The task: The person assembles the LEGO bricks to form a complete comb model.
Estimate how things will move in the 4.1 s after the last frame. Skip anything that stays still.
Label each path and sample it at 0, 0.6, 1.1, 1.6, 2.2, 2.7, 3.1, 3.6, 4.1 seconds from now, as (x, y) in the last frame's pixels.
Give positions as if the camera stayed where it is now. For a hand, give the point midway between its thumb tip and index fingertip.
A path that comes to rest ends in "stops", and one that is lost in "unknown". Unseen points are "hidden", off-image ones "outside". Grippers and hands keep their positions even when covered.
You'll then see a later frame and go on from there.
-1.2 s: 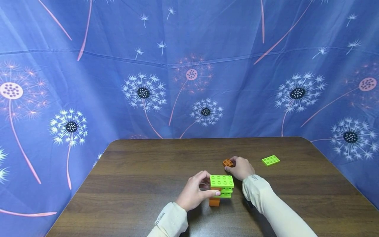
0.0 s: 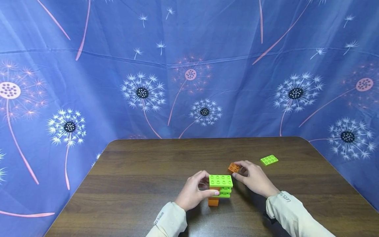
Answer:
orange square LEGO brick: (235, 169) (235, 164) (230, 164) (222, 169) (217, 176) stops
right hand: (237, 171) (237, 166) (233, 166) (225, 171) (219, 176) stops

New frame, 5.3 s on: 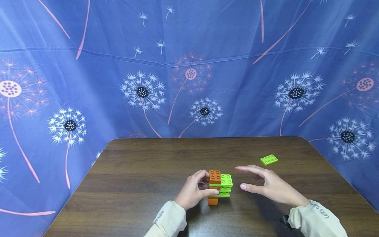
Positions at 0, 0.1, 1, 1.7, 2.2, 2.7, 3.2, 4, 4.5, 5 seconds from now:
flat lime green LEGO plate: (269, 159) (269, 159) (269, 159) (268, 159) (268, 164) (269, 169) (261, 172) (250, 170) (242, 168) (233, 169)
right hand: (243, 177) (248, 175) (279, 159) (276, 159) (273, 164) (273, 170) (264, 174) (252, 171) (242, 169) (232, 170)

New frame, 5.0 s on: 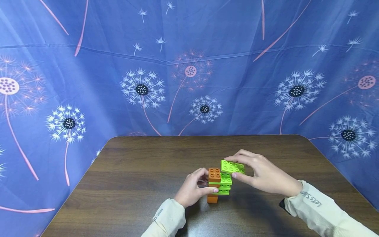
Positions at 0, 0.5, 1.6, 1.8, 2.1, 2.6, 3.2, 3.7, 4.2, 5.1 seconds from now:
orange square LEGO brick: (214, 175) (213, 177) (214, 179) (214, 180) (214, 179) (214, 180) (214, 180) (215, 174) (215, 163) (215, 158)
flat lime green LEGO plate: (233, 167) (225, 170) (221, 171) (221, 171) (220, 171) (220, 171) (221, 172) (222, 166) (221, 156) (221, 151)
orange and green LEGO comb assembly: (218, 188) (218, 188) (219, 187) (218, 187) (219, 187) (219, 188) (219, 187) (219, 181) (219, 170) (219, 166)
left hand: (219, 187) (220, 187) (219, 187) (219, 187) (219, 187) (220, 187) (220, 187) (221, 181) (221, 170) (221, 164)
right hand: (232, 169) (224, 171) (220, 174) (220, 175) (220, 175) (219, 176) (219, 174) (221, 167) (221, 157) (221, 152)

